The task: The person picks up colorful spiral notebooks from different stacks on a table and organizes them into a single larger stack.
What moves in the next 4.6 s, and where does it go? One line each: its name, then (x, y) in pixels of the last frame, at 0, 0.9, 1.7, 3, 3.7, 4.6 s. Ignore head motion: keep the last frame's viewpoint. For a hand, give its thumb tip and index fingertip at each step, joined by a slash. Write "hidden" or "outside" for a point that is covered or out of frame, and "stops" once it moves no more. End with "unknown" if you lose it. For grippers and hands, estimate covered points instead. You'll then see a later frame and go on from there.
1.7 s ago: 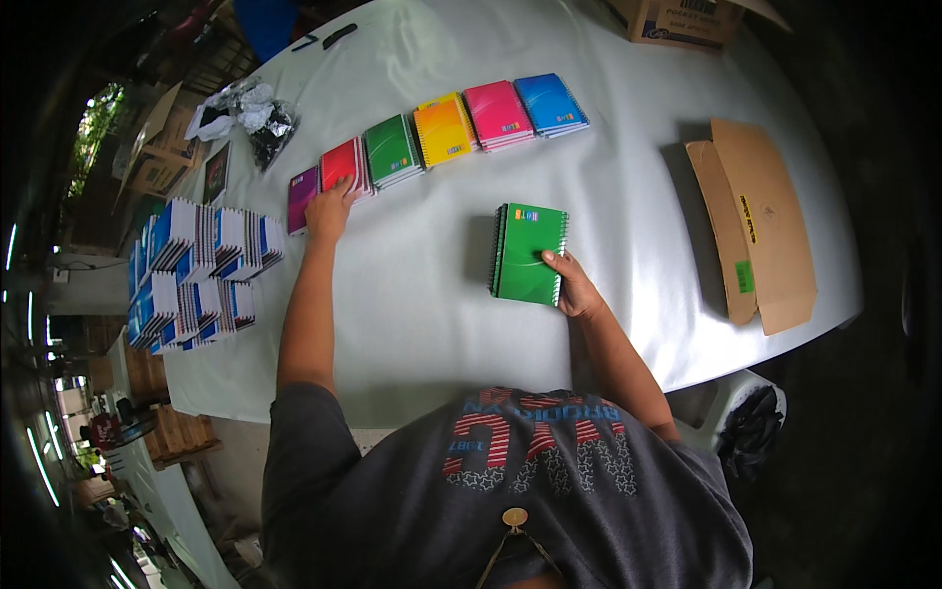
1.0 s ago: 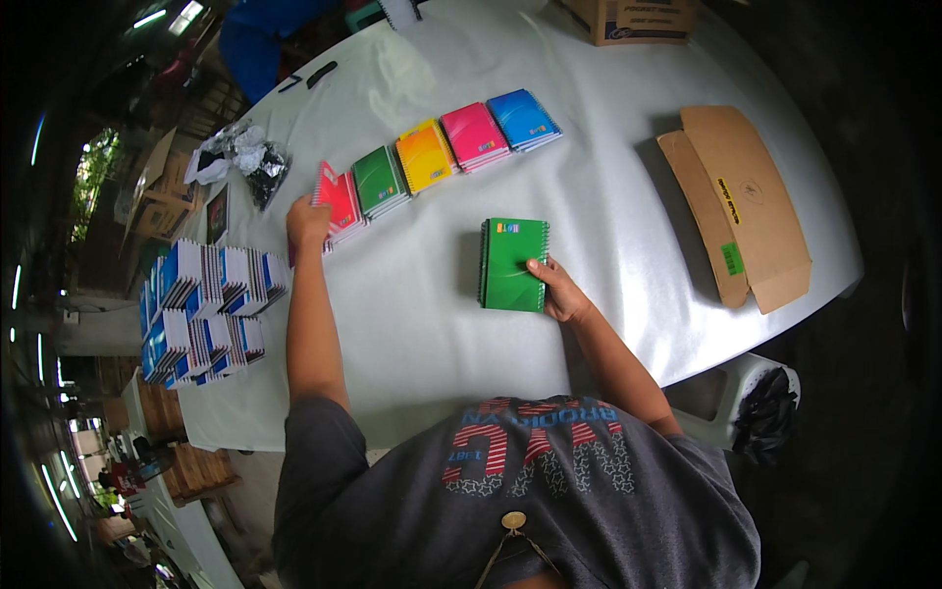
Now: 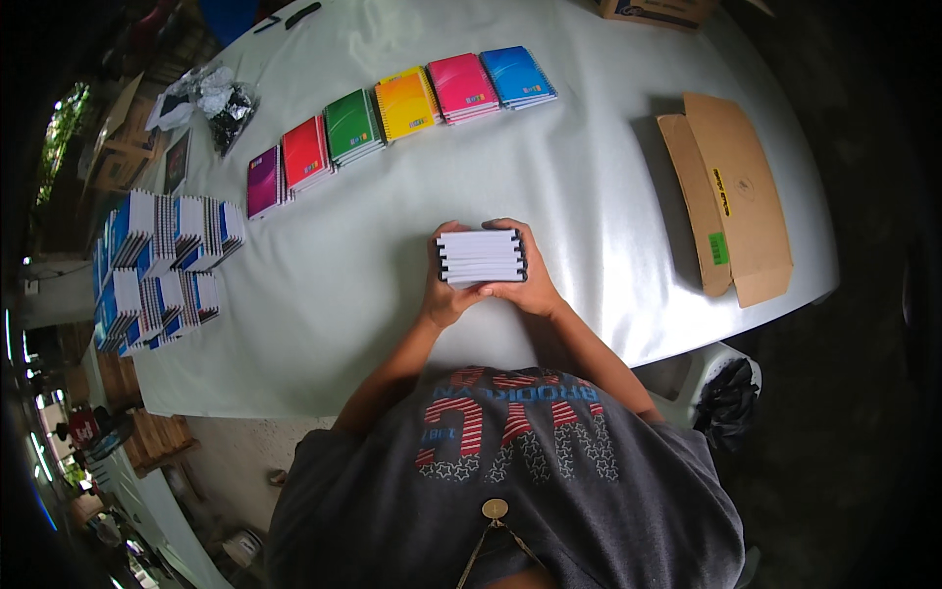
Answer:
stack of assorted spiral notebooks: (481, 256) (487, 252) (485, 237) (473, 261) (475, 253) (284, 263)
left hand: (488, 284)/(454, 227) (491, 281)/(481, 249) (259, 186)/(249, 193) (476, 294)/(469, 259) (418, 232)/(384, 201) (304, 272)/(310, 265)
right hand: (481, 299)/(495, 224) (482, 282)/(505, 232) (504, 235)/(484, 225) (473, 295)/(489, 235) (485, 272)/(484, 212) (495, 286)/(508, 212)

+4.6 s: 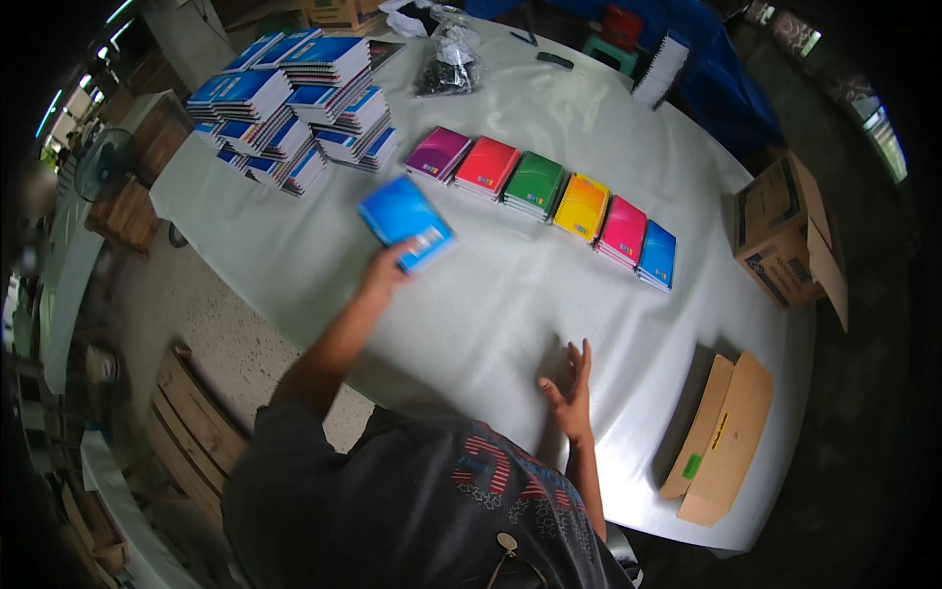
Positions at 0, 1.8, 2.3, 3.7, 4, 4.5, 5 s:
stack of assorted spiral notebooks: (405, 222) (338, 192) stops
stack of assorted spiral notebooks: hidden (540, 322) (588, 365) (574, 364) (571, 360) (581, 360) (549, 364)
left hand: (409, 244)/(410, 241) (522, 277)/(535, 283) (469, 198)/(477, 162) (496, 198)/(486, 171) (483, 164)/(476, 150) (564, 384)/(582, 375) (514, 200)/(526, 179)
right hand: (538, 382)/(587, 341) (576, 357)/(546, 344) (593, 374)/(598, 359) (585, 372)/(575, 354) (582, 367)/(570, 350) (613, 379)/(582, 350) (571, 365)/(562, 348)

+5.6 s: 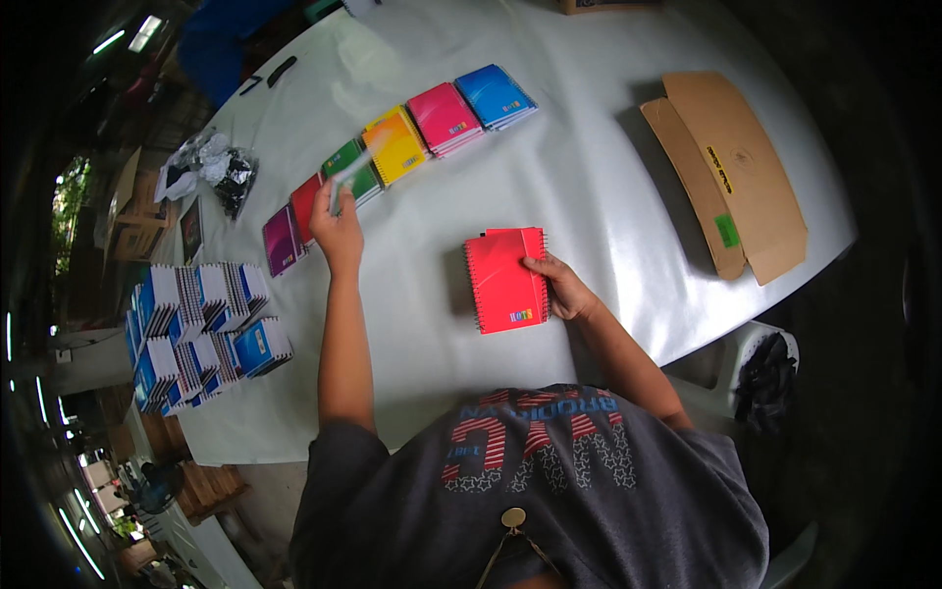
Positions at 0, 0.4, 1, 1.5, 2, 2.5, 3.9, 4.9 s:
stack of assorted spiral notebooks: (508, 280) (514, 291) (507, 285) (500, 284) (509, 271) (532, 236) (521, 234) (522, 235)
pink spiral notebook: hidden hidden hidden hidden hidden hidden (392, 73) (447, 117)
left hand: (352, 188)/(352, 181) (440, 185)/(448, 158) (485, 306)/(453, 261) (501, 304)/(487, 268) (496, 290)/(488, 258) (453, 140)/(446, 122) (378, 94)/(365, 95) (459, 152)/(441, 119)
right hand: (529, 256)/(511, 248) (528, 262)/(506, 262) (506, 284)/(502, 256) (501, 314)/(509, 266) (502, 292)/(505, 263) (542, 247)/(524, 234) (536, 237)/(521, 215) (536, 239)/(521, 217)

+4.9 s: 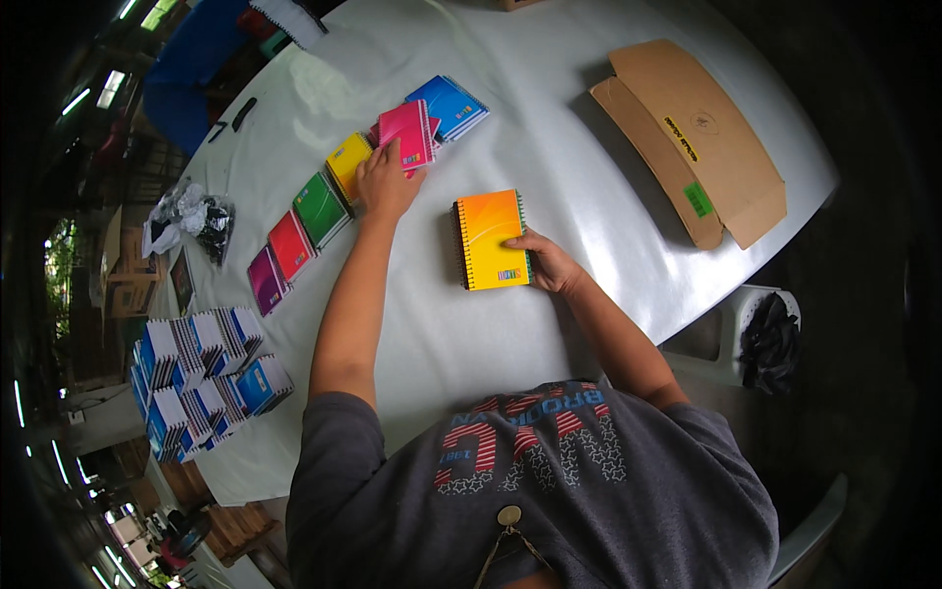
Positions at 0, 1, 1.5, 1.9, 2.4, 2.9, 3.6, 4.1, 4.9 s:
stack of assorted spiral notebooks: (493, 240) (490, 291) (493, 291) (493, 271) (530, 232) (531, 232) (523, 243) (530, 244) (492, 286)
pink spiral notebook: (406, 135) (397, 152) (397, 152) (397, 152) (396, 139) (383, 148) stops
left hand: (422, 167)/(401, 138) (482, 317)/(454, 262) (499, 312)/(472, 274) (516, 300)/(496, 268) (427, 158)/(400, 138) (452, 130)/(443, 115) (429, 108)/(434, 106) (458, 166)/(455, 167) (506, 321)/(457, 267)
right hand: (507, 242)/(491, 222) (495, 311)/(499, 240) (490, 320)/(496, 263) (497, 299)/(498, 246) (545, 232)/(523, 223) (544, 233)/(525, 222) (546, 220)/(518, 217) (540, 228)/(518, 225) (498, 337)/(496, 259)

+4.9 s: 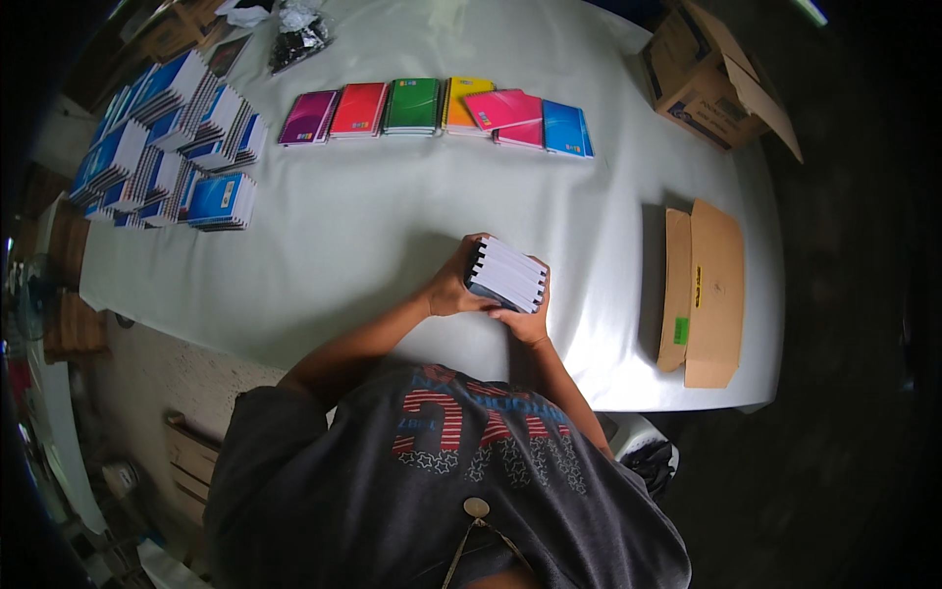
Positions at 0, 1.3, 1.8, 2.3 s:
stack of assorted spiral notebooks: (508, 274) (358, 195) (193, 185) (198, 198)
left hand: (497, 308)/(492, 239) (340, 234)/(347, 223) (182, 206)/(202, 214) (187, 218)/(205, 229)
right hand: (487, 315)/(523, 258) (473, 279)/(507, 240) (483, 303)/(494, 275) (482, 304)/(489, 280)

